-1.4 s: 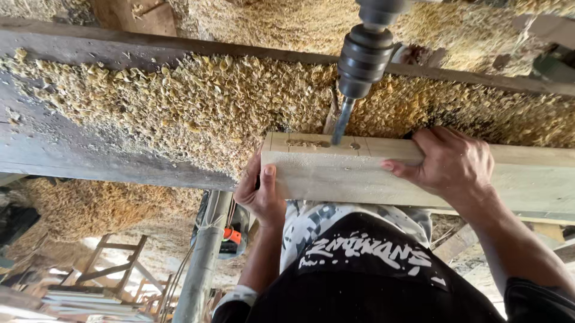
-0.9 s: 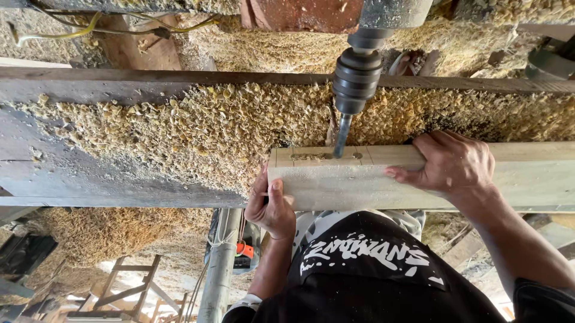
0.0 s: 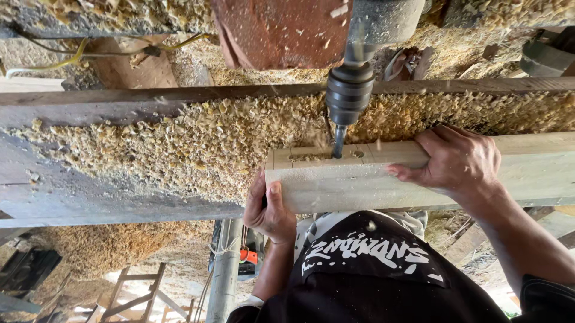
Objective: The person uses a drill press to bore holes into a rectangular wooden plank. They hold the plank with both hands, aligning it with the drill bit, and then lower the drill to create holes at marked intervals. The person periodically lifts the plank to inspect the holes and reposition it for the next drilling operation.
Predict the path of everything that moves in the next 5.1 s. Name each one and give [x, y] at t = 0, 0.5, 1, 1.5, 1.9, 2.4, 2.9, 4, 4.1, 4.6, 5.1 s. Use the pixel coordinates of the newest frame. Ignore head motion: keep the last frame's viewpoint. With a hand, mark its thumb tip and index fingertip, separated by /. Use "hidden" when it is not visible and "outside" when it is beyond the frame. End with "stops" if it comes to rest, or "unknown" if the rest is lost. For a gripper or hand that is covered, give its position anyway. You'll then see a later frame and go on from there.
pale rectangular wooden plank: [406, 188] [406, 188] [409, 189] [413, 188] [412, 184] [412, 182] [401, 189] [379, 208] [380, 209] [383, 212] [384, 217]
left hand: [271, 184]/[263, 174] [272, 182]/[264, 171] [272, 180]/[265, 170] [273, 180]/[265, 169] [272, 176]/[263, 165] [270, 167]/[263, 156] [267, 179]/[258, 165] [256, 205]/[248, 195] stops
right hand: [390, 173]/[427, 151] [390, 172]/[428, 147] [394, 169]/[433, 148] [398, 167]/[432, 142] [401, 164]/[433, 136] [406, 154]/[442, 138] [392, 161]/[432, 140] [370, 192]/[404, 173] [372, 195]/[405, 175] [375, 191]/[408, 171] [375, 196]/[411, 176]

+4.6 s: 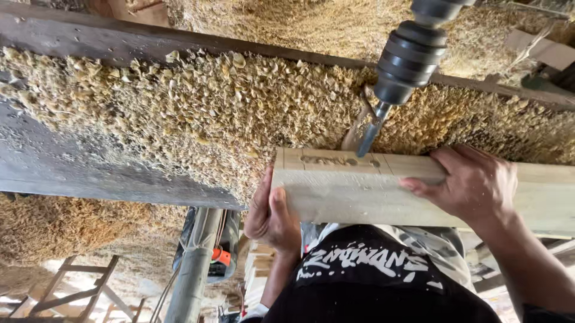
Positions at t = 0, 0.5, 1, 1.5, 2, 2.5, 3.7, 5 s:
pale rectangular wooden plank: [415, 205] [419, 209] [419, 200] [431, 196] [430, 191] [435, 190] [437, 179] [409, 209]
left hand: [272, 189]/[263, 175] [273, 192]/[266, 178] [273, 188]/[268, 176] [276, 184]/[272, 168] [274, 182]/[270, 171] [274, 176]/[270, 165] [276, 166]/[272, 156] [283, 189]/[266, 161]
right hand: [405, 182]/[439, 164] [407, 186]/[444, 169] [407, 182]/[444, 165] [417, 179]/[451, 160] [415, 173]/[453, 160] [416, 171]/[457, 152] [423, 155]/[460, 144] [398, 193]/[435, 174]

